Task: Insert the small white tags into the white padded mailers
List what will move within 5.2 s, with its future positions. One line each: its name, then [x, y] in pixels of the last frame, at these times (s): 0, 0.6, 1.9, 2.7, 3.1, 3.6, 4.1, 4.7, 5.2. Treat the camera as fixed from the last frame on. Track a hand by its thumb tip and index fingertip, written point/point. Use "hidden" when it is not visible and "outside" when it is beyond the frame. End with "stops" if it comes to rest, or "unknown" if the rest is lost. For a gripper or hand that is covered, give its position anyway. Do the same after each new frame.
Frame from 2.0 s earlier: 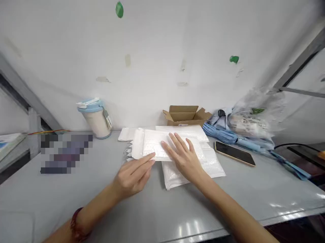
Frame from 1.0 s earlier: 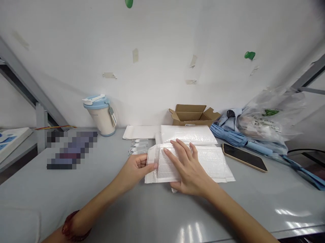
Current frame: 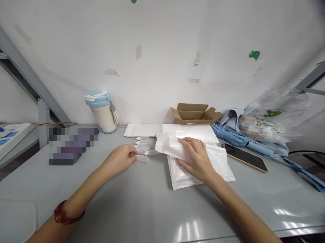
white padded mailer: [187, 149] [187, 149] [187, 150] [186, 154] [186, 156] [185, 157] [184, 156] [177, 161] [179, 162]
small white tag in clear wrap: [142, 159] [147, 149] hidden hidden hidden hidden hidden hidden hidden
left hand: [137, 156]/[139, 157] [144, 152]/[143, 153] [145, 154]/[145, 158] [149, 151]/[153, 153] [150, 161]/[165, 164] [151, 157]/[162, 161] [153, 153]/[152, 147] [162, 163]/[163, 154] [161, 158]/[163, 160]
right hand: [180, 156]/[178, 141] [179, 157]/[177, 140] [180, 156]/[178, 142] [179, 160]/[175, 146] [178, 162]/[172, 149] [178, 162]/[172, 150] [178, 163]/[172, 150] [178, 167]/[165, 152] [176, 164]/[162, 153]

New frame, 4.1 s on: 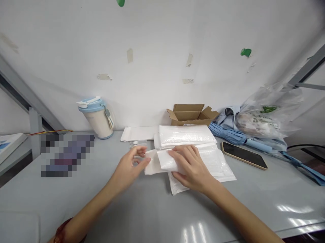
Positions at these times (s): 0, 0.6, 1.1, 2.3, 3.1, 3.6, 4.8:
white padded mailer: [182, 160] [174, 165] [176, 167] [203, 166] [204, 162] [202, 160] [201, 161]
white padded mailer: [140, 134] [140, 134] [140, 134] [140, 134] [142, 134] [142, 133] [126, 122]
left hand: [150, 158]/[149, 152] [159, 169]/[160, 159] [157, 164]/[160, 165] [174, 166]/[165, 181] [132, 140]/[132, 139] [130, 137]/[131, 140] [85, 127]/[88, 125]
right hand: [176, 168]/[169, 154] [176, 171]/[161, 157] [173, 168]/[158, 158] [179, 152]/[177, 151] [176, 154]/[175, 158] [177, 155]/[174, 158] [177, 157]/[172, 156]

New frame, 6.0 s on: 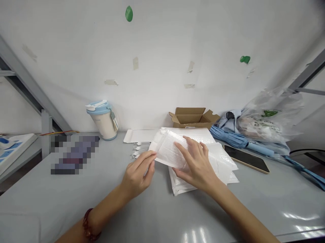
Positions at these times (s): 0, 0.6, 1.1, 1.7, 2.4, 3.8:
white padded mailer: [182, 155] [183, 160] [190, 156] [190, 155] stops
small white tag in clear wrap: [140, 152] [140, 152] [140, 152] [140, 152] [140, 152] [138, 140]
left hand: [151, 163]/[159, 157] [161, 168]/[160, 165] [137, 145]/[137, 148] [133, 147]/[133, 150] [138, 148]/[134, 154] [132, 143]/[132, 144]
right hand: [176, 164]/[175, 144] [178, 169]/[168, 156] [187, 159]/[178, 146] [187, 157]/[179, 144] [185, 160]/[173, 149] [185, 158]/[177, 146]

